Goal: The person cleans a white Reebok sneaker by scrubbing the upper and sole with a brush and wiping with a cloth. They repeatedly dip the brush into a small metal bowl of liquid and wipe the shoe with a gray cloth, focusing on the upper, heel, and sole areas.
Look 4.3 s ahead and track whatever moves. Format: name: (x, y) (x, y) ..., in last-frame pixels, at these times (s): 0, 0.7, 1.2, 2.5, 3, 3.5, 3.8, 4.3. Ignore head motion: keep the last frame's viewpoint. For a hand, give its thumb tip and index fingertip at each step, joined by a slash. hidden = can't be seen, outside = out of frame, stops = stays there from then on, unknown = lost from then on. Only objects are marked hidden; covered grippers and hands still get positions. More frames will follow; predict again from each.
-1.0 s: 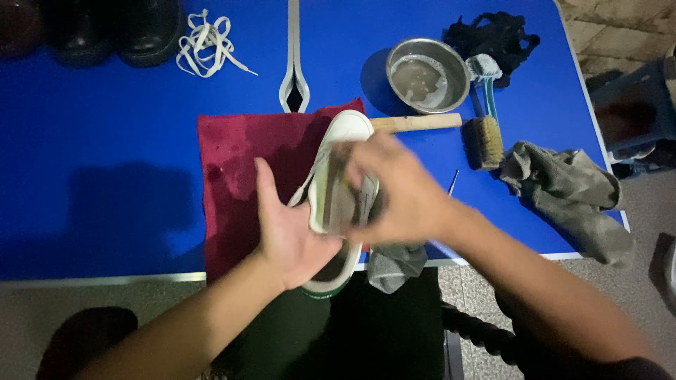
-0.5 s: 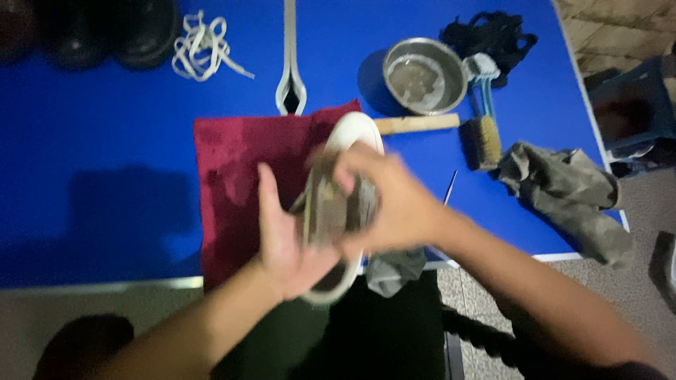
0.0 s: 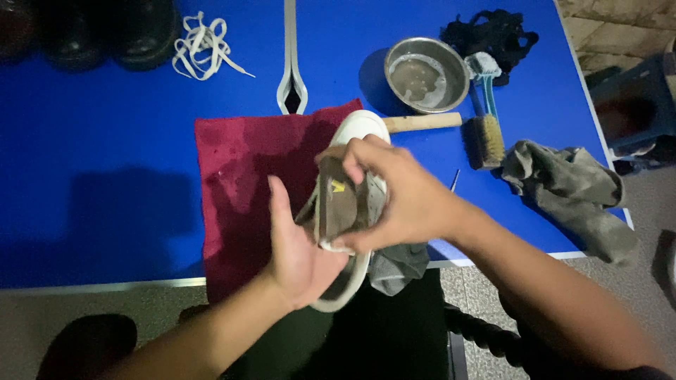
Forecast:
white Reebok sneaker: (346, 210) (344, 211) (346, 203) (296, 160) (310, 158) (303, 161) (313, 164) (309, 167)
small wooden block scrub brush: (339, 202) (355, 172) (414, 103) (398, 151) hidden hidden hidden hidden
gray wiping cloth: (398, 265) (398, 265) (398, 265) (390, 230) (434, 172) (304, 128) (375, 143) (303, 155)
left hand: (275, 179)/(364, 167) (265, 181)/(367, 182) (264, 187)/(361, 175) (195, 158)/(303, 123) (231, 174)/(316, 144) (239, 161)/(316, 149) (235, 157)/(322, 147) (249, 172)/(319, 146)
right hand: (343, 245)/(362, 184) (353, 221)/(378, 166) (401, 124)/(445, 108) (425, 209)/(429, 216) (535, 65)/(513, 69) (345, 159)/(325, 167) (440, 70)/(418, 48) (342, 155)/(348, 171)

